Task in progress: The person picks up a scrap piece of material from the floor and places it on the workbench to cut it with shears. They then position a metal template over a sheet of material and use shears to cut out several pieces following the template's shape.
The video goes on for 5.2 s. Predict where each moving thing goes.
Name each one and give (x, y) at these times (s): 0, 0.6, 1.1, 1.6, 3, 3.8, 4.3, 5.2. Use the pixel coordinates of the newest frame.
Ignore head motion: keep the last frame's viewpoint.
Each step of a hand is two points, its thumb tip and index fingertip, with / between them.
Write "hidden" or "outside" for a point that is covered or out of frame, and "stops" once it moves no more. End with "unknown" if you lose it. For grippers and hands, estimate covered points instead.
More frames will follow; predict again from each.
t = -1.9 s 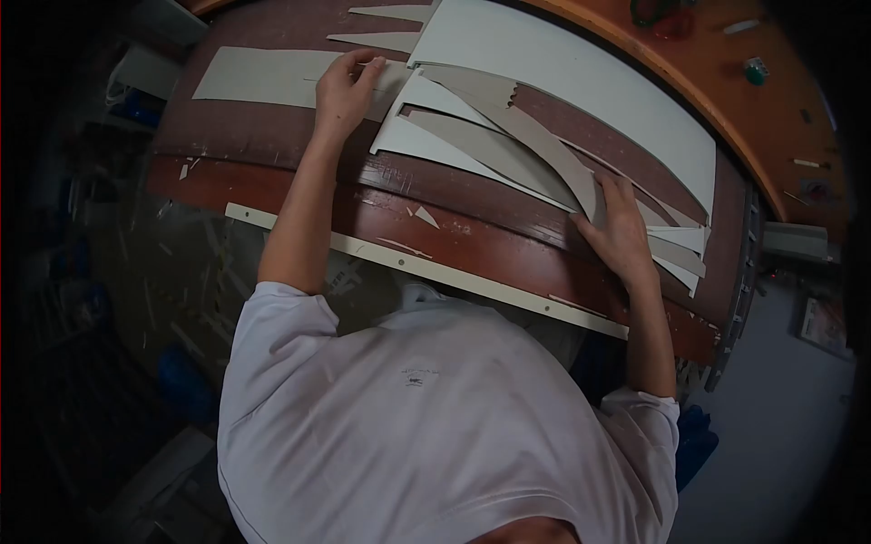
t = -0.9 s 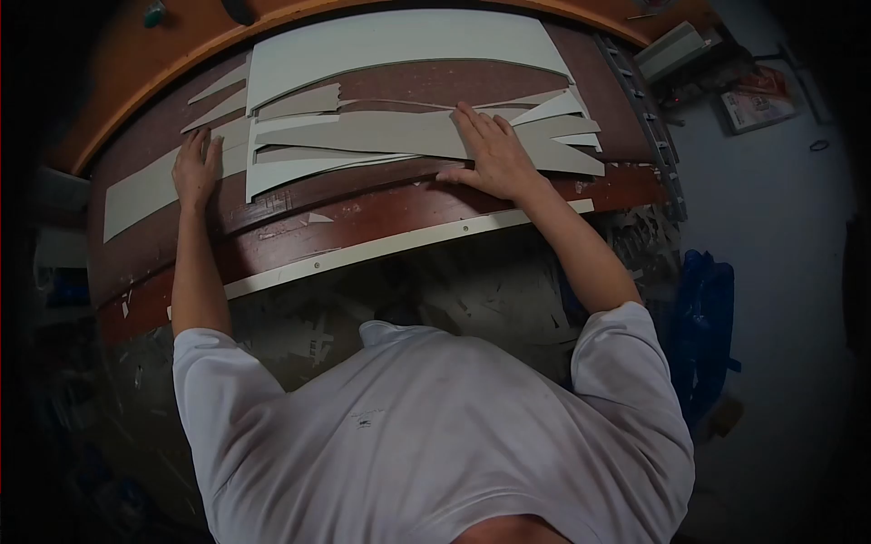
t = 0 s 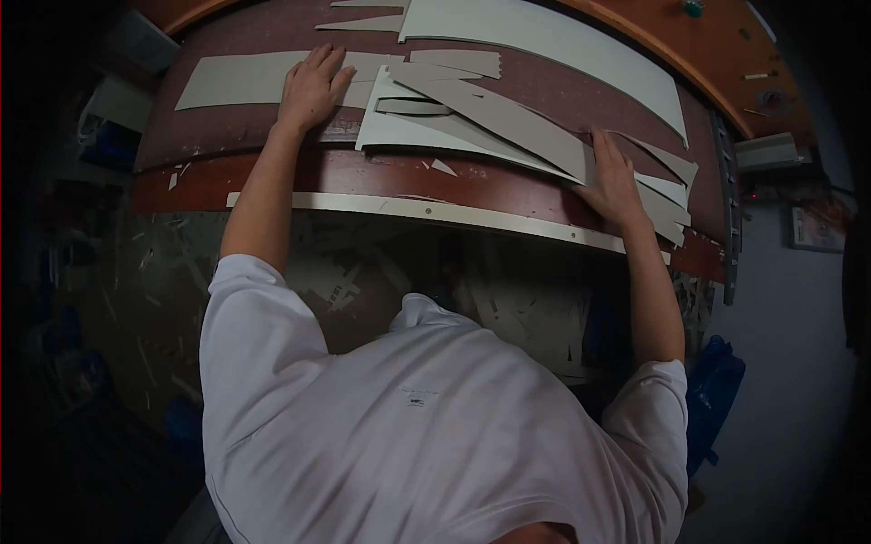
bundle of grey and white offcut strips: (520, 133) (509, 158) (531, 258) hidden (203, 254) (85, 90) (85, 107) (85, 107)
large grey sheet of material: hidden hidden hidden hidden (93, 173) (93, 173) (93, 173) (105, 103)
left hand: (348, 70)/(339, 47) (338, 84)/(334, 56) (337, 84)/(332, 55) (340, 84)/(333, 56) (149, 318)/(141, 307) (149, 311)/(149, 312) (100, 228)/(101, 224) (102, 111)/(105, 113)
right hand: (581, 184)/(593, 129) (577, 208)/(575, 189) (597, 308)/(591, 290) (509, 432)/(509, 428) (181, 275)/(185, 263) unknown

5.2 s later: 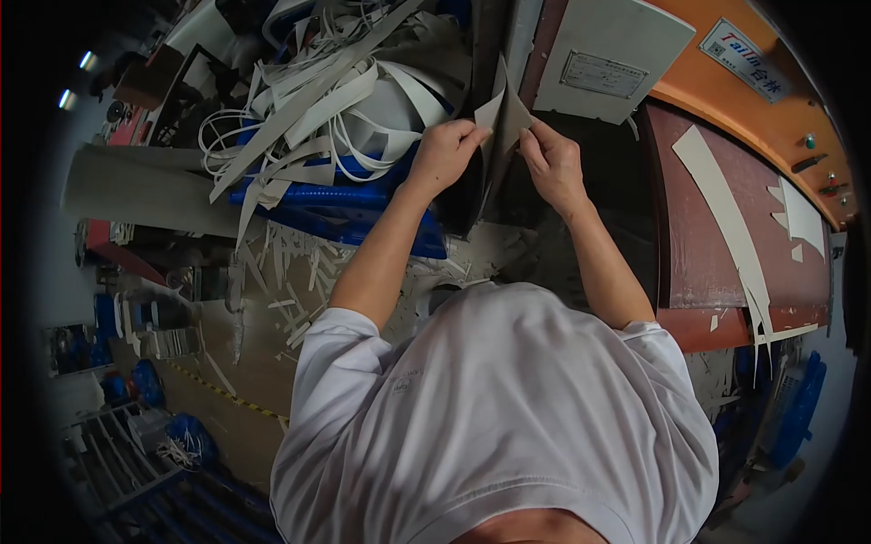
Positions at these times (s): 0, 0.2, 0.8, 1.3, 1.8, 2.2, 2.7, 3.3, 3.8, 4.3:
large grey sheet of material: (509, 122) (512, 119) (498, 107) (496, 104) (501, 109) (497, 114) (493, 173) (576, 424) (643, 469) (727, 410)
left hand: (489, 135)/(477, 138) (493, 129)/(478, 135) (488, 138)/(482, 124) (483, 142)/(467, 144) (475, 157)/(467, 154) (462, 176)/(458, 162) (456, 212)/(455, 175) (640, 531)/(647, 522) outside unknown
right hand: (522, 129)/(518, 115) (522, 132)/(522, 117) (503, 135)/(506, 121) (500, 149)/(505, 139) (476, 144)/(489, 132) (485, 145)/(500, 166) (467, 236)/(470, 249) (595, 503)/(606, 502) (590, 508)/(607, 520) (680, 494)/(682, 488)

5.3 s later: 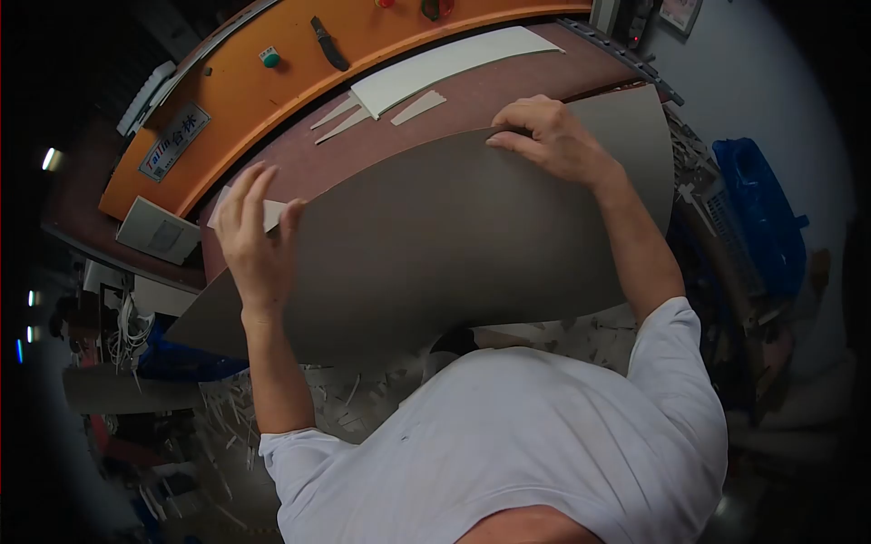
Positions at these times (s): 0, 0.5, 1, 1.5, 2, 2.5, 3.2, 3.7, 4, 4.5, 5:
large grey sheet of material: (442, 245) (459, 156) (465, 155) (487, 161) (491, 153) (475, 153) (490, 140) (506, 137) (488, 133) (508, 159) (467, 114)
large white template board: (446, 63) (446, 63) (446, 63) (452, 62) (455, 54) (447, 42) (453, 49) (462, 59) (450, 50) (506, 76) (480, 58)
left hand: (299, 198)/(270, 169) (405, 90)/(396, 103) (422, 102)/(411, 111) (448, 96)/(438, 97) (447, 95)/(437, 94) (414, 71)/(404, 68) (490, 102)/(474, 83) (515, 117)/(500, 95) (482, 92)/(470, 76) (512, 111)/(495, 108) (479, 76)/(459, 85)
right hand: (494, 140)/(500, 130) (482, 70)/(486, 59) (480, 83)/(488, 80) (495, 39)/(492, 60) (474, 36)/(471, 47) (471, 21)/(471, 30) (475, 32)/(471, 39) (483, 49)/(477, 58) (468, 34)/(463, 40) (543, 77)/(531, 85) (502, 46)/(497, 55)

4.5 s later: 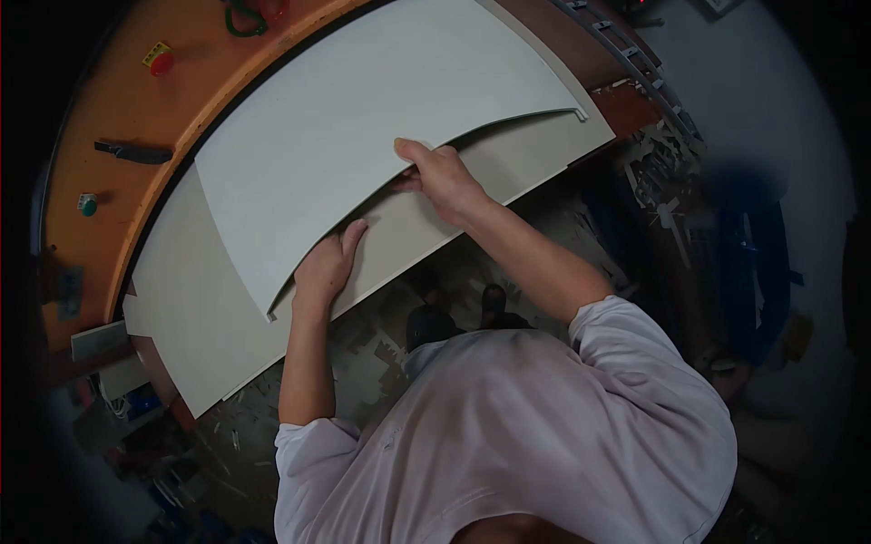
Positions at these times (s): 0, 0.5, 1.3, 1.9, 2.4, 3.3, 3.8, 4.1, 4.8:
large grey sheet of material: (381, 238) (334, 155) (339, 129) (186, 253) stops
large white template board: (365, 112) (339, 66) (356, 65) (405, 63) (370, 84) (365, 88) (377, 93) (385, 94) (391, 90)
left hand: (352, 215)/(332, 202) (312, 133)/(297, 141) (354, 136)/(328, 138) (340, 198)/(314, 190) (254, 237)/(234, 251) (252, 234)/(244, 249) (257, 239)/(245, 247) (258, 239)/(246, 242) (258, 239)/(252, 238)
right hand: (400, 144)/(386, 153) (347, 63)/(348, 74) (381, 65)/(378, 77) (562, 66)/(569, 47) (567, 62)/(556, 47) (568, 63)/(556, 48) (573, 65)/(563, 54) (575, 68)/(565, 56) (576, 78)/(570, 60)

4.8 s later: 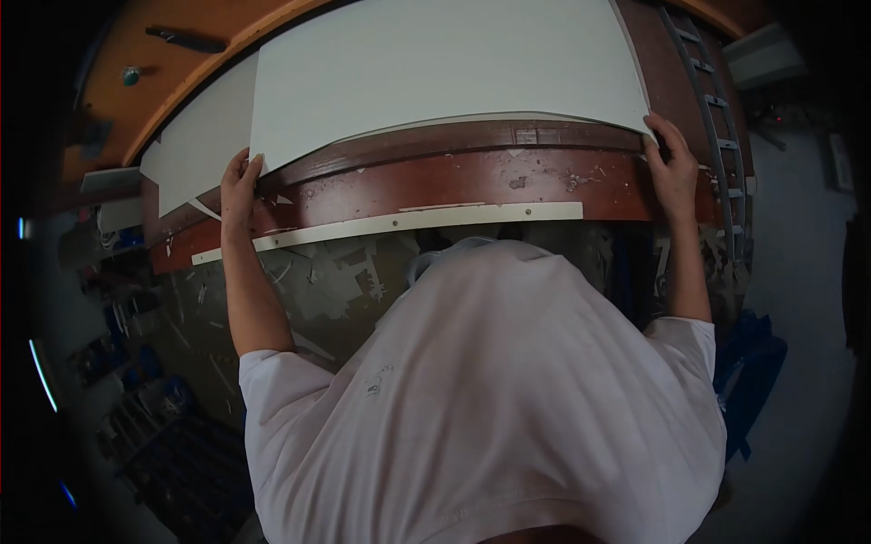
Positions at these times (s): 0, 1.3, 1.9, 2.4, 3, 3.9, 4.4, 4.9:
large white template board: (438, 61) (464, 46) (441, 68) (429, 68) (433, 66) (459, 66) (464, 64) (464, 58)
left hand: (259, 155)/(258, 150) (264, 151)/(261, 146) (267, 139)/(262, 148) stops
right hand: (645, 139)/(648, 117) (650, 96)/(648, 114) (652, 90)/(648, 100) (655, 92)/(652, 99) (655, 96)/(653, 106) (664, 88)/(667, 99) stops

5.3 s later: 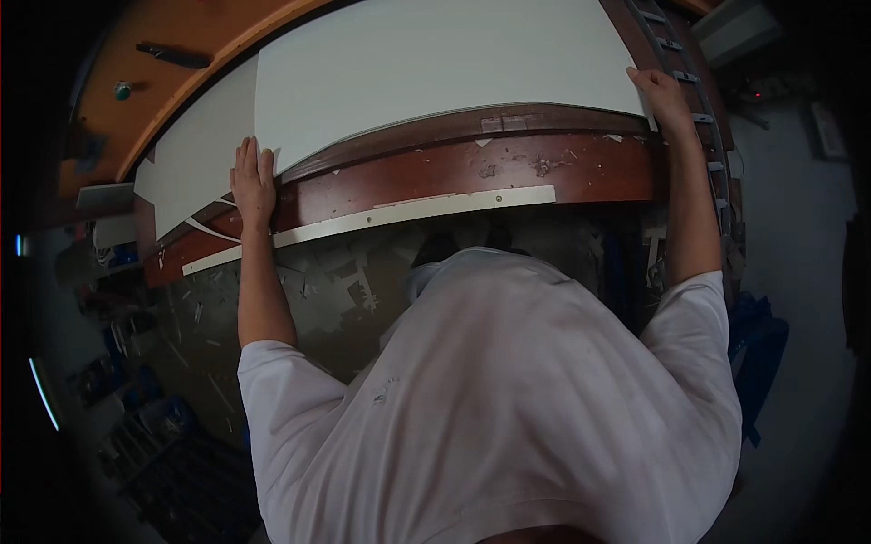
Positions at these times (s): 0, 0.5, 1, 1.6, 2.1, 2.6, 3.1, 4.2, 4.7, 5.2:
large white template board: (429, 57) (439, 45) (449, 48) (511, 38) (455, 44) (458, 45) (459, 49) (430, 49) (441, 53) (466, 47)
left hand: (267, 152)/(252, 137) (267, 151)/(253, 137) (268, 153)/(253, 138) (262, 149)/(252, 145) (241, 129)/(234, 142) (242, 134)/(236, 154) (250, 129)/(242, 154) (268, 116)/(262, 142) (267, 125)/(254, 149) (253, 128)/(245, 143)
right hand: (629, 71)/(631, 80) (628, 67)/(636, 80) (633, 69)/(638, 75) (634, 79)/(637, 85) (635, 78)/(640, 84) (634, 78)/(639, 87) (631, 75)/(634, 81) (626, 69)/(633, 71) (625, 79)/(638, 82) (663, 81)/(698, 78)

